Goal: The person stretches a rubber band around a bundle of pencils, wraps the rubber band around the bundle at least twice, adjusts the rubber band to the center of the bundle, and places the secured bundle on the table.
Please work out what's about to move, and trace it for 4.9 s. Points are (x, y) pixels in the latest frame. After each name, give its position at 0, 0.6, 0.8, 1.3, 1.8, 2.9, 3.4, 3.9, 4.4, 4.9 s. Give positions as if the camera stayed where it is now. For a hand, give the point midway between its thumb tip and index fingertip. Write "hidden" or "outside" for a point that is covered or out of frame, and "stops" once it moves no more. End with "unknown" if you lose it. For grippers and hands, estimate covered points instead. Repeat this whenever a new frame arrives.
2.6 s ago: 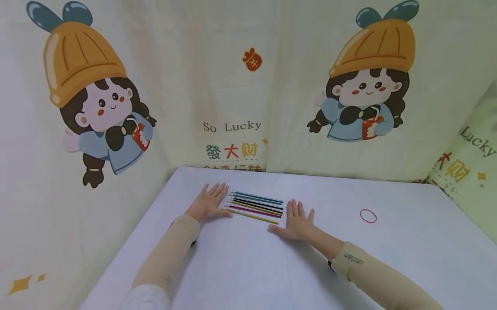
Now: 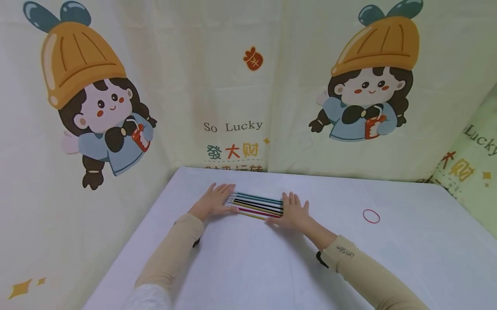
left hand: (235, 199) (247, 205) (248, 205) (249, 208) (248, 212) (249, 215) (252, 206) (257, 204) (260, 207) (251, 206)
right hand: (276, 208) (264, 210) (263, 211) (260, 210) (261, 213) (263, 214) (268, 206) (274, 206) (275, 207) (292, 202)

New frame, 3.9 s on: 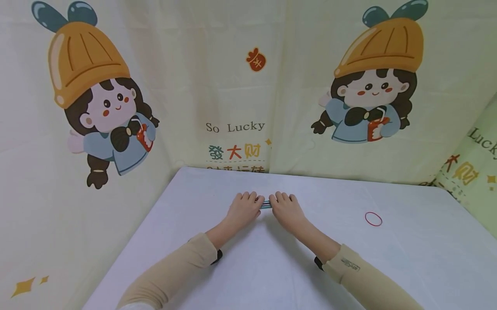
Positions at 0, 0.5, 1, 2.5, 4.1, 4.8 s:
red rubber band: (374, 219) (374, 219) (374, 219) (374, 219) hidden (345, 211)
right hand: (275, 207) (276, 209) (294, 203) (327, 203) unknown

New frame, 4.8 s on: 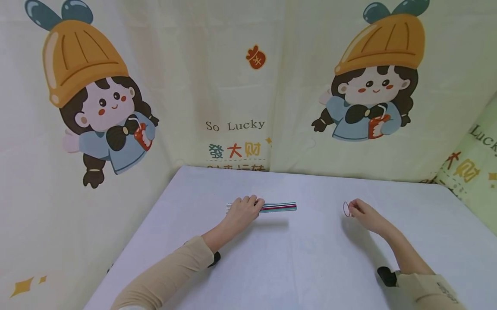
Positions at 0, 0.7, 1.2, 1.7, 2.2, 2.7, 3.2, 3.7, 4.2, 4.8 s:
bundle of colored pencils: (262, 208) (269, 209) (268, 208) (267, 205) (266, 204) (267, 199) (267, 191) (269, 193) (272, 198) (274, 205)
red rubber band: (346, 209) (309, 206) (299, 207) (296, 206) (292, 208) (292, 207) (299, 190) (303, 190) (308, 196) (306, 206)
left hand: (257, 208) (264, 210) (264, 210) (262, 208) (259, 204) (262, 200) (263, 194) (263, 193) (266, 196) (268, 201)
right hand: (352, 211) (313, 209) (303, 210) (299, 218) (294, 226) (288, 219) (311, 195) (312, 192) (311, 196) (304, 203)

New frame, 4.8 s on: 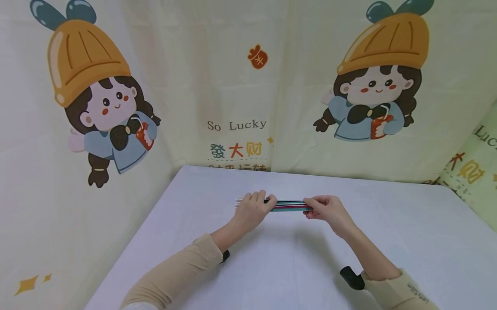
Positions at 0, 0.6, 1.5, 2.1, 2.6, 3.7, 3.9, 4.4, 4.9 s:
red rubber band: (307, 207) (307, 203) (304, 203) (305, 203) (309, 199) (314, 205) (316, 208) (314, 218) (314, 218)
right hand: (305, 203) (309, 204) (301, 217) (305, 219) (310, 212) (313, 207) (313, 209) (315, 216) (309, 214)

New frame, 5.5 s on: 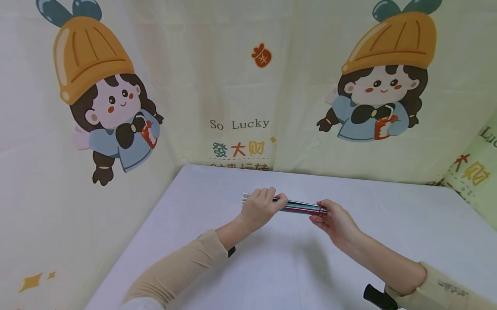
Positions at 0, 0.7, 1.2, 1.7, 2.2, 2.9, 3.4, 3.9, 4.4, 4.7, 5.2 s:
bundle of colored pencils: (286, 206) (285, 207) (286, 209) (285, 206) (290, 215) (287, 212) (294, 217) (285, 215) (285, 212) (288, 216) (293, 215)
red rubber band: (322, 211) (321, 211) (322, 213) (315, 207) (313, 215) (318, 212) (311, 213) (304, 214) (306, 210) (305, 216) hidden
left hand: (280, 199) (280, 200) (279, 201) (274, 201) (280, 209) (276, 208) (283, 211) (276, 210) (274, 208) (276, 211) (280, 212)
right hand: (319, 205) (323, 204) (321, 199) (319, 212) (318, 217) (322, 215) (308, 218) (308, 218) (315, 213) (311, 218) (303, 217)

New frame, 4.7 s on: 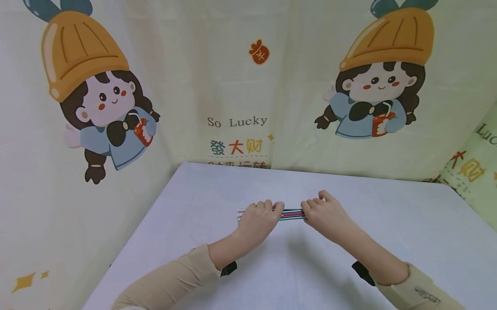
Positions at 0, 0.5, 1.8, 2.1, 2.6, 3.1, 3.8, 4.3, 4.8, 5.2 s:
left hand: (275, 209) (278, 210) (261, 210) (262, 212) (259, 210) (270, 213) (263, 210) (267, 206) (266, 204) (270, 206)
right hand: (310, 216) (301, 215) (309, 217) (303, 219) (308, 212) (298, 219) (301, 214) (292, 214) (300, 213) (293, 214)

